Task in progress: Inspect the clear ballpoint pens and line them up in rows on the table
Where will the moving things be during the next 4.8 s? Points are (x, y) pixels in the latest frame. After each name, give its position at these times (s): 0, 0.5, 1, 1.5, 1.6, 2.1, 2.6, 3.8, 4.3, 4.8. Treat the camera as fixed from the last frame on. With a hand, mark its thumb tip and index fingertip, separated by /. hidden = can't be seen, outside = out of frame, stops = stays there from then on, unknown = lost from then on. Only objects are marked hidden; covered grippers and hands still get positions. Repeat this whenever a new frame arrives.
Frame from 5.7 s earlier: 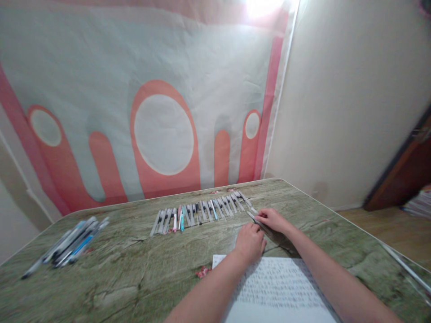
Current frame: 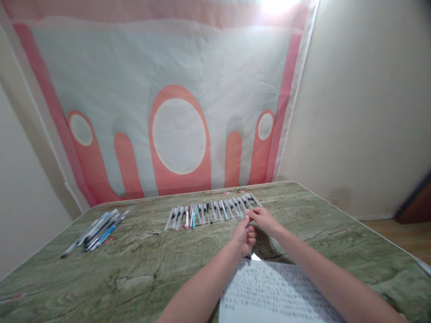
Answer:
clear ballpoint pen: (249, 235) (251, 243) (250, 242) (250, 241) (250, 241) (250, 238) (251, 241) (240, 219) (240, 216) (238, 214)
left hand: (248, 215)/(253, 221) (248, 218)/(251, 220) (248, 219)/(250, 220) (248, 220)/(250, 220) (248, 219)/(250, 220) (250, 219)/(253, 223) (248, 218)/(251, 221) (228, 211)/(229, 211) (239, 214)/(238, 212) (237, 212)/(235, 212)
right hand: (248, 211)/(248, 219) (259, 202)/(257, 205) (259, 212)/(259, 213) (257, 209)/(256, 210) (253, 211)/(251, 213) (250, 211)/(250, 216) (262, 216)/(262, 217) (251, 223)/(254, 231) (251, 220)/(254, 227) (250, 216)/(251, 224)

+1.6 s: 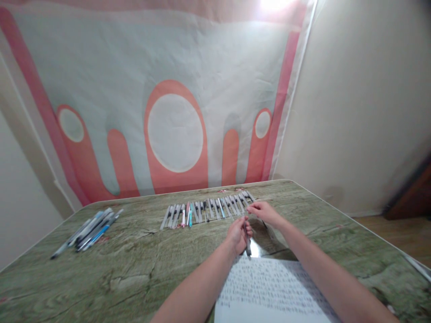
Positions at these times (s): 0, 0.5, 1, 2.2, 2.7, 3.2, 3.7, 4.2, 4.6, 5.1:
clear ballpoint pen: (246, 239) (246, 236) (247, 239) (237, 217) (237, 215) stops
left hand: (245, 218)/(247, 218) (247, 217)/(250, 221) (245, 216)/(248, 219) (225, 210)/(226, 209) (236, 212)/(235, 210) (234, 210)/(232, 211) stops
right hand: (250, 209)/(248, 212) (247, 209)/(247, 214) (259, 214)/(258, 215) (248, 221)/(251, 229) (248, 218)/(251, 225) (247, 215)/(248, 222) (246, 216)/(248, 220) (247, 215)/(248, 222) (246, 217)/(249, 222) (247, 219)/(249, 219)

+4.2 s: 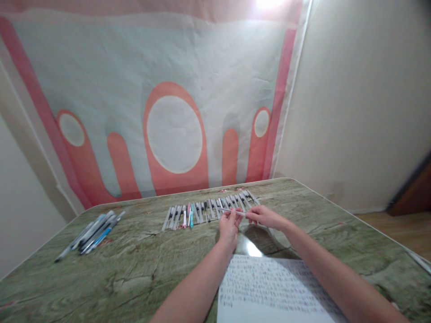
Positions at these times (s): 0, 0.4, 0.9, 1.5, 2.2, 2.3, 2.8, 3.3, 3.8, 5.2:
clear ballpoint pen: (236, 213) (236, 213) (235, 213) (237, 214) (237, 213) (235, 213) (232, 212) (235, 215) (243, 225) (258, 223)
left hand: (235, 211)/(233, 212) (234, 210)/(233, 213) (234, 210)/(232, 213) (234, 211)/(231, 213) (235, 211)/(233, 213) (236, 211)/(234, 213) (231, 209)/(230, 211) (238, 212)/(238, 214) (246, 215)/(247, 218) (261, 223)/(254, 216)
right hand: (247, 215)/(249, 221) (247, 217)/(249, 221) (248, 219)/(249, 219) (248, 218)/(249, 221) (250, 217)/(251, 221) (250, 221)/(251, 224) (263, 231)/(264, 234) (262, 224)/(265, 227) (264, 213)/(259, 212) (267, 206)/(267, 208)

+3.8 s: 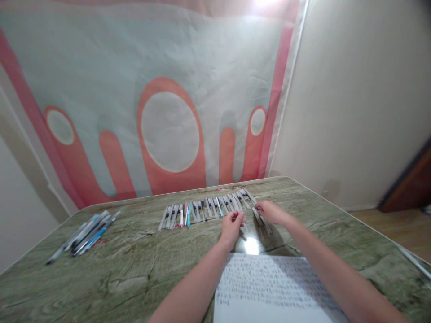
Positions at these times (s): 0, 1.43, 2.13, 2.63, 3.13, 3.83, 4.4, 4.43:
clear ballpoint pen: (239, 223) (256, 221) stops
pen with blue grip: (94, 238) (94, 238) (94, 238) hidden hidden (110, 244) (224, 224) (228, 225)
pile of assorted pens: (87, 232) (87, 232) (87, 232) (84, 237) (108, 231) (106, 231) (111, 231) (111, 231)
left hand: (243, 214)/(244, 217) (258, 221)/(251, 215) unknown
right hand: (260, 212)/(255, 211) (263, 204)/(264, 207) (269, 203)/(269, 203) (268, 205)/(269, 204) (268, 205)/(269, 205) (267, 204)/(267, 204) (271, 197)/(267, 200) (269, 197)/(266, 201)

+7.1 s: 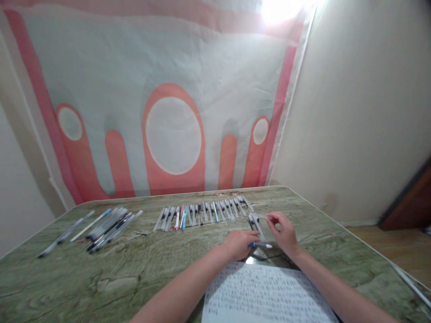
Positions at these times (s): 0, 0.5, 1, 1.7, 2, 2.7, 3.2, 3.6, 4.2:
pen with blue grip: (257, 245) (255, 245) (235, 228) (239, 238) (235, 233) (230, 226) (235, 230) (234, 236) (234, 236)
left hand: (255, 249)/(258, 242) (252, 250)/(260, 247) (245, 225)/(245, 224) (247, 227)/(250, 228) (243, 222)/(246, 223) (232, 222)/(234, 226) (240, 230)/(237, 234) stops
right hand: (269, 221)/(268, 218) (265, 229)/(261, 225) (261, 236)/(255, 235) (262, 233)/(258, 232) (262, 231)/(258, 230) (231, 211)/(233, 217) (239, 217)/(235, 222) stops

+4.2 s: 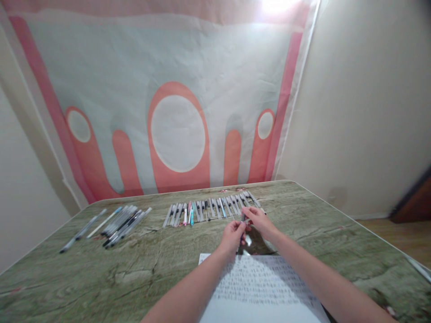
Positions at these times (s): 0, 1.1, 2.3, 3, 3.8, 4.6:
right hand: (246, 210)/(243, 214) (245, 210)/(245, 215) (253, 202)/(249, 201) (251, 215)/(252, 210) (249, 209)/(247, 213) (251, 205)/(249, 209)

